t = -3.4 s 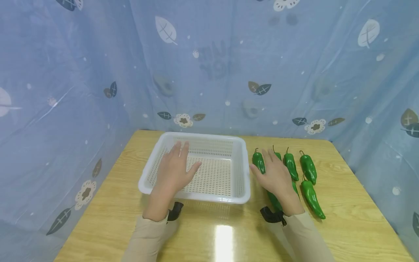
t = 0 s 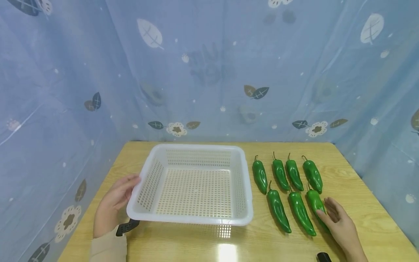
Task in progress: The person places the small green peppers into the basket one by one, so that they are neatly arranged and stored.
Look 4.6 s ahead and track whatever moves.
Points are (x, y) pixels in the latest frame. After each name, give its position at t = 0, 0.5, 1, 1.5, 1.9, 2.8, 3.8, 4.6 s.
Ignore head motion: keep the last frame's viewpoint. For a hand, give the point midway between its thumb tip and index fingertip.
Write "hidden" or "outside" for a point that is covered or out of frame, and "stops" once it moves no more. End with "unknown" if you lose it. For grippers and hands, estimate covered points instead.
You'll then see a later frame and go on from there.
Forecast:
green pepper: (318, 208) (317, 206) (318, 206) (319, 206) (322, 205) (324, 203) (323, 196) (284, 157)
right hand: (327, 204) (323, 202) (320, 203) (321, 203) (324, 202) (330, 200) (327, 194) (287, 154)

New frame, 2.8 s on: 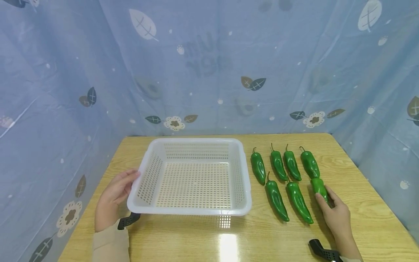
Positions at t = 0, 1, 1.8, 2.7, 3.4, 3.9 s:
green pepper: (321, 193) (320, 186) (282, 150) (233, 134) (210, 139) (193, 149)
right hand: (327, 190) (324, 185) (285, 146) (235, 133) (211, 139) (192, 149)

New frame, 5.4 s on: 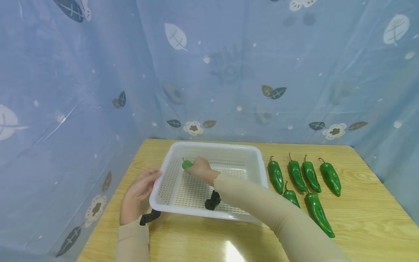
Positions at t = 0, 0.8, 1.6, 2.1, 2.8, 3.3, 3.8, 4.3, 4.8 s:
green pepper: (189, 166) (185, 178) (182, 183) stops
right hand: (189, 172) (181, 182) (179, 184) (179, 184) (201, 156) (238, 142) (283, 150) (318, 186) (322, 197)

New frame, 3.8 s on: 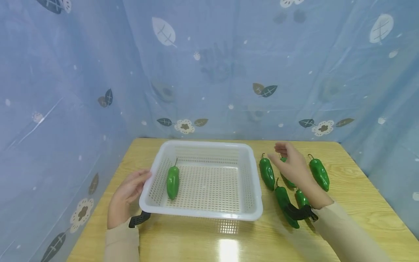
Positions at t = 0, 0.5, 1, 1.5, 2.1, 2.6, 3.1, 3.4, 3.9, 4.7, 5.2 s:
green pepper: (302, 201) (302, 201) (302, 201) (307, 202) (306, 199) (307, 200) (309, 196) (309, 190) (304, 180) (283, 158) (256, 145)
right hand: (274, 149) (308, 183) (312, 194) (309, 200) (307, 201) (307, 201) (309, 198) (309, 192) (304, 180) (279, 156) (253, 142)

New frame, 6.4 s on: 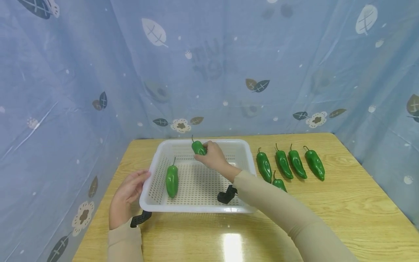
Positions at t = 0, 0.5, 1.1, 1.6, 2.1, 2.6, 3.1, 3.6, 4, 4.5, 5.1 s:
green pepper: (200, 149) (193, 158) (188, 169) (185, 172) (184, 175) (184, 178) (183, 181) stops
right hand: (200, 152) (193, 162) (186, 175) (184, 176) (184, 174) (183, 176) (181, 174) (182, 173) (182, 177) (195, 162) (215, 145)

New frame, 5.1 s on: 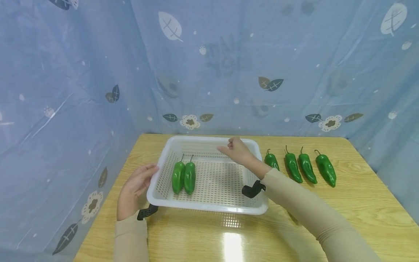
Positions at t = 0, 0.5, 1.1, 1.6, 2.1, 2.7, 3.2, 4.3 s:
green pepper: (290, 191) (290, 191) (290, 191) (290, 191) (290, 191) (295, 196) (295, 195) (300, 191)
right hand: (224, 144) (256, 136) (299, 160) (298, 183) (294, 190) (292, 192) (291, 193) (295, 190)

